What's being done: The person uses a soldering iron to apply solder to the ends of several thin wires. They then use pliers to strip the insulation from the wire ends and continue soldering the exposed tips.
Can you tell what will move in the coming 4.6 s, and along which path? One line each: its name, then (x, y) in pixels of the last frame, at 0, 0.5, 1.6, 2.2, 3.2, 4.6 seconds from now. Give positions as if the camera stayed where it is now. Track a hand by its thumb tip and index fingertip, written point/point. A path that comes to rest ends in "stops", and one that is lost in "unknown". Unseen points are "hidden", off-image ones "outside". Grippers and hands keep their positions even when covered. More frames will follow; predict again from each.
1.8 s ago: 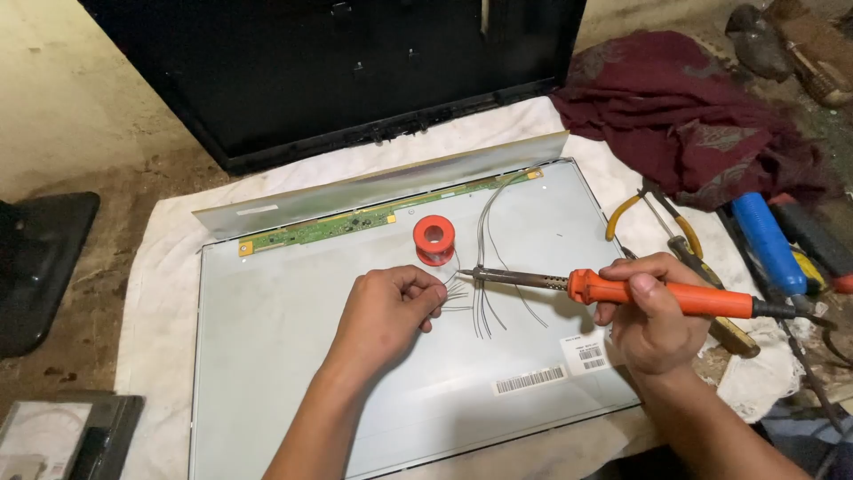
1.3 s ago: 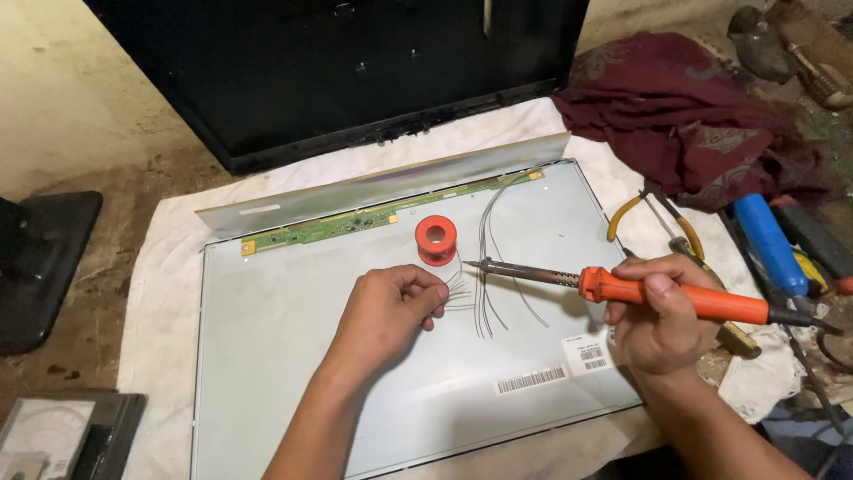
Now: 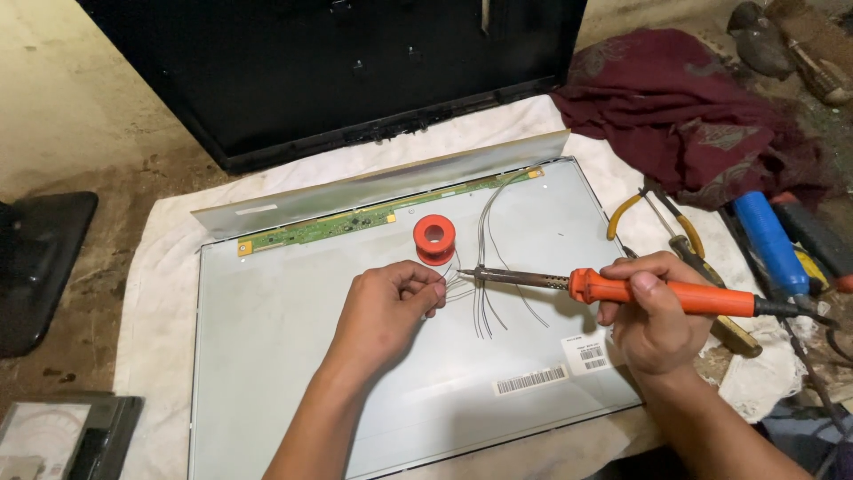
right hand: (640, 277)/(613, 272) (638, 275)/(609, 272) (649, 278)/(621, 273) (641, 278)/(614, 274) (641, 282)/(615, 276) (660, 279)/(631, 271)

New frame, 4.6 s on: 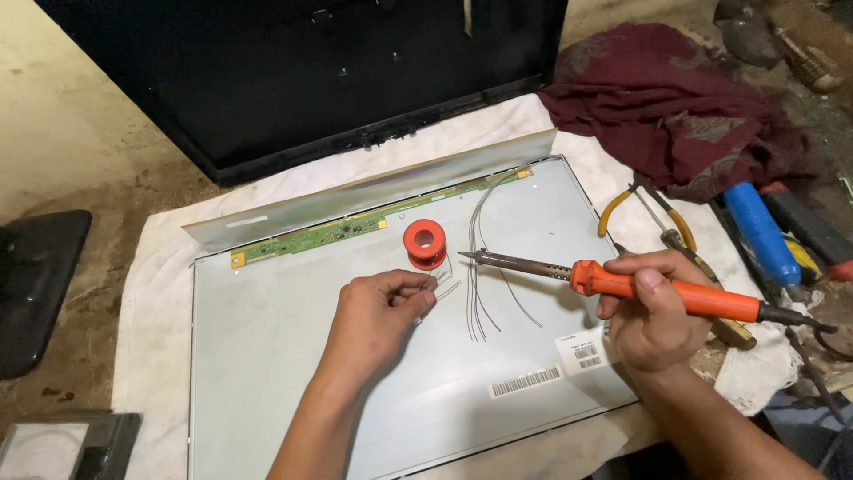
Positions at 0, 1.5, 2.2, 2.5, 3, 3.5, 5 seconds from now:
orange soldering iron: (609, 281) (592, 286) (598, 286) (635, 270) (528, 270) (512, 265) (617, 267)
bunch of short thin wires: (439, 287) (439, 282) (440, 283) (441, 291) (473, 316) (475, 315) (410, 270)
left hand: (429, 298)/(435, 284) (432, 287)/(428, 306) (433, 289)/(432, 303) (446, 292)/(446, 292) (475, 312)/(471, 312) (480, 317)/(475, 311) (411, 273)/(413, 291)
right hand: (646, 275)/(618, 268) (619, 274)/(591, 274) (624, 273)/(596, 274) (686, 281)/(651, 258) (502, 332)/(528, 274) (488, 303)/(517, 265) (656, 296)/(634, 244)

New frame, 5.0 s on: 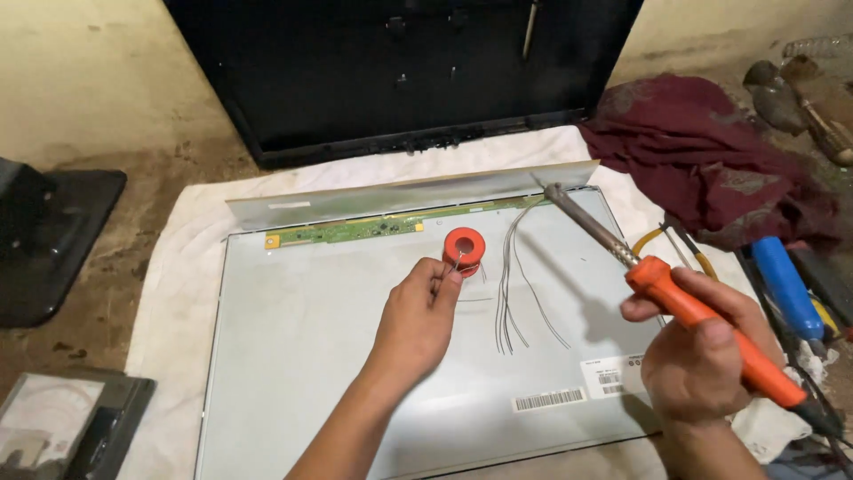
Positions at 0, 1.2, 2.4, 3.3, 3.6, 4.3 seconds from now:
orange soldering iron: (669, 293) (620, 339) (623, 338) (730, 283) (768, 263) (624, 277)
bunch of short thin wires: (452, 272) (460, 277) (462, 274) (457, 272) (464, 278) (499, 294)
left hand: (454, 275)/(451, 294) (457, 280)/(455, 297) (457, 280)/(455, 292) (448, 275)/(447, 273) (454, 275)/(450, 268) (490, 288)/(490, 275)
right hand: (711, 324)/(685, 274) (664, 363)/(627, 333) (662, 358)/(628, 329) outside (794, 304)/(791, 251) (630, 329)/(609, 282)

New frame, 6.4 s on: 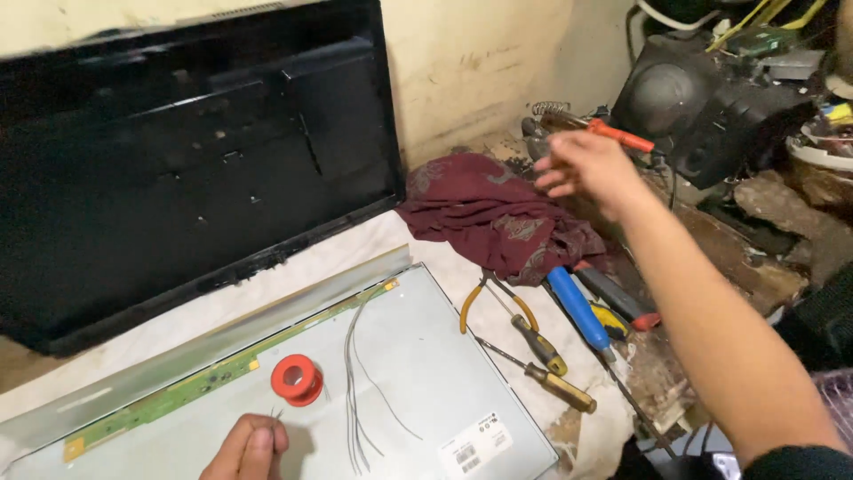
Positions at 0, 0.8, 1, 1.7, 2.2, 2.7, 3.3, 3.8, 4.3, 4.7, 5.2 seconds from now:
bunch of short thin wires: (275, 419) (182, 350) (175, 366) (249, 358) (284, 339) (289, 340) (267, 358) (254, 364) (228, 376) (225, 374) (219, 376)
yellow-handled cutting pliers: (492, 293) (511, 237) (482, 227) (328, 301) (330, 327) (323, 313) (312, 329) (306, 349) (301, 361) (294, 373) (317, 322)
left hand: (264, 427)/(287, 449) (184, 367)/(216, 370) (167, 377)/(209, 377) (245, 354)/(260, 335) (276, 359)/(279, 338) (294, 363)/(295, 338) (267, 371)/(268, 366) (241, 372)/(246, 362) (218, 377)/(224, 363) (217, 382)/(223, 365) (213, 376)/(219, 370)
right hand: (554, 149)/(546, 155) (524, 238)/(519, 245) (511, 233)/(483, 214) (308, 336)/(312, 330) (309, 346)/(318, 354) (312, 338)/(309, 351) (300, 357)/(305, 372) (290, 379)/(306, 394) (285, 389)/(302, 406) (277, 402)/(286, 416) (309, 336)/(308, 359)

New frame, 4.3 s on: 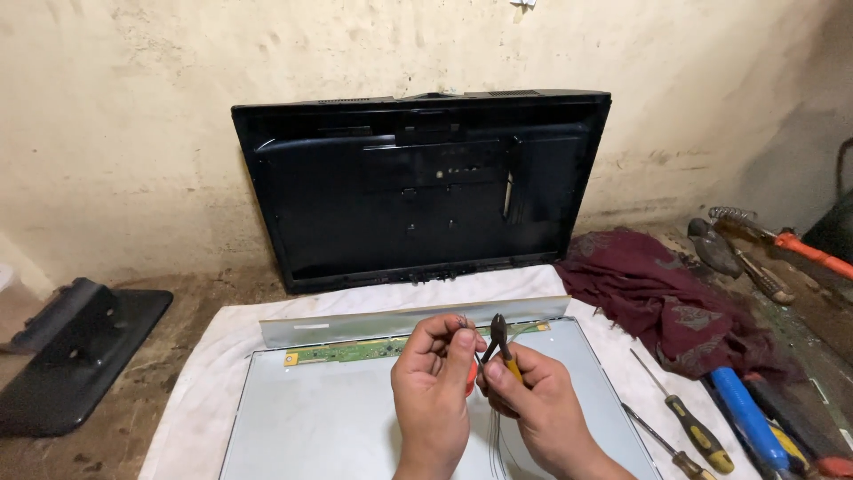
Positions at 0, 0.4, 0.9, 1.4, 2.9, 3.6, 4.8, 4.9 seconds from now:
bunch of short thin wires: (471, 336) (468, 334) (463, 334) (500, 343) (449, 338) stops
yellow-handled cutting pliers: (503, 351) (494, 358) (536, 321) (544, 325) (514, 343) (515, 346) (509, 344) (508, 344)
left hand: (468, 333)/(466, 327) (465, 337)/(465, 328) (461, 332)/(464, 330) (502, 345)/(506, 346) (461, 331)/(473, 327) (469, 333)/(478, 326) (470, 329)/(469, 330) (470, 329)/(469, 330)
right hand: (490, 366)/(492, 387) (482, 373)/(477, 390) (532, 329)/(519, 348) (518, 344)/(515, 336) (504, 350)/(500, 348) (506, 353)/(508, 360) (499, 352)/(502, 353) (499, 352)/(502, 354)

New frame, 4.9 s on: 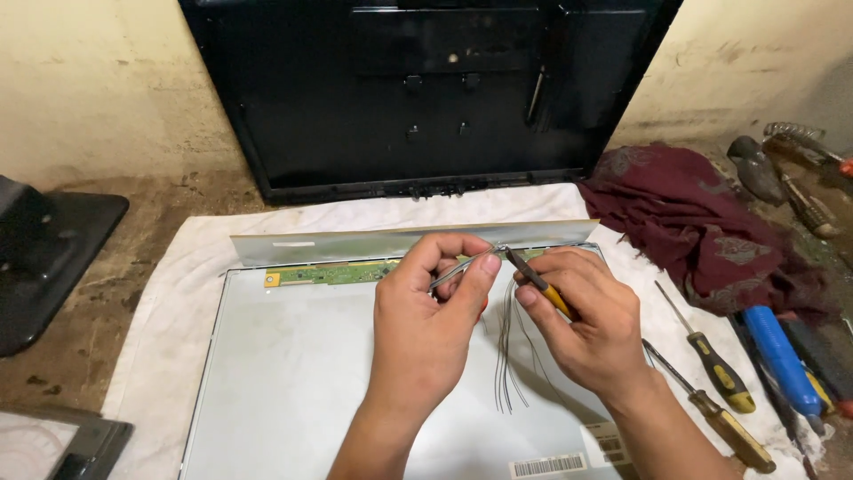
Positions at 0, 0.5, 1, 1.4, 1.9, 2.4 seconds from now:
yellow-handled cutting pliers: (536, 279) (534, 280) (537, 286) (582, 257) (534, 299) (518, 308)
left hand: (491, 259)/(488, 260) (489, 259)/(487, 260) (496, 263)/(496, 268) (472, 254)/(473, 259) (523, 286)/(521, 255) (489, 271)/(492, 276)
right hand: (523, 289)/(526, 290) (524, 290)/(522, 286) (527, 294)/(543, 316) (570, 260)/(554, 299) (523, 315)/(537, 336) (506, 322)/(496, 340)

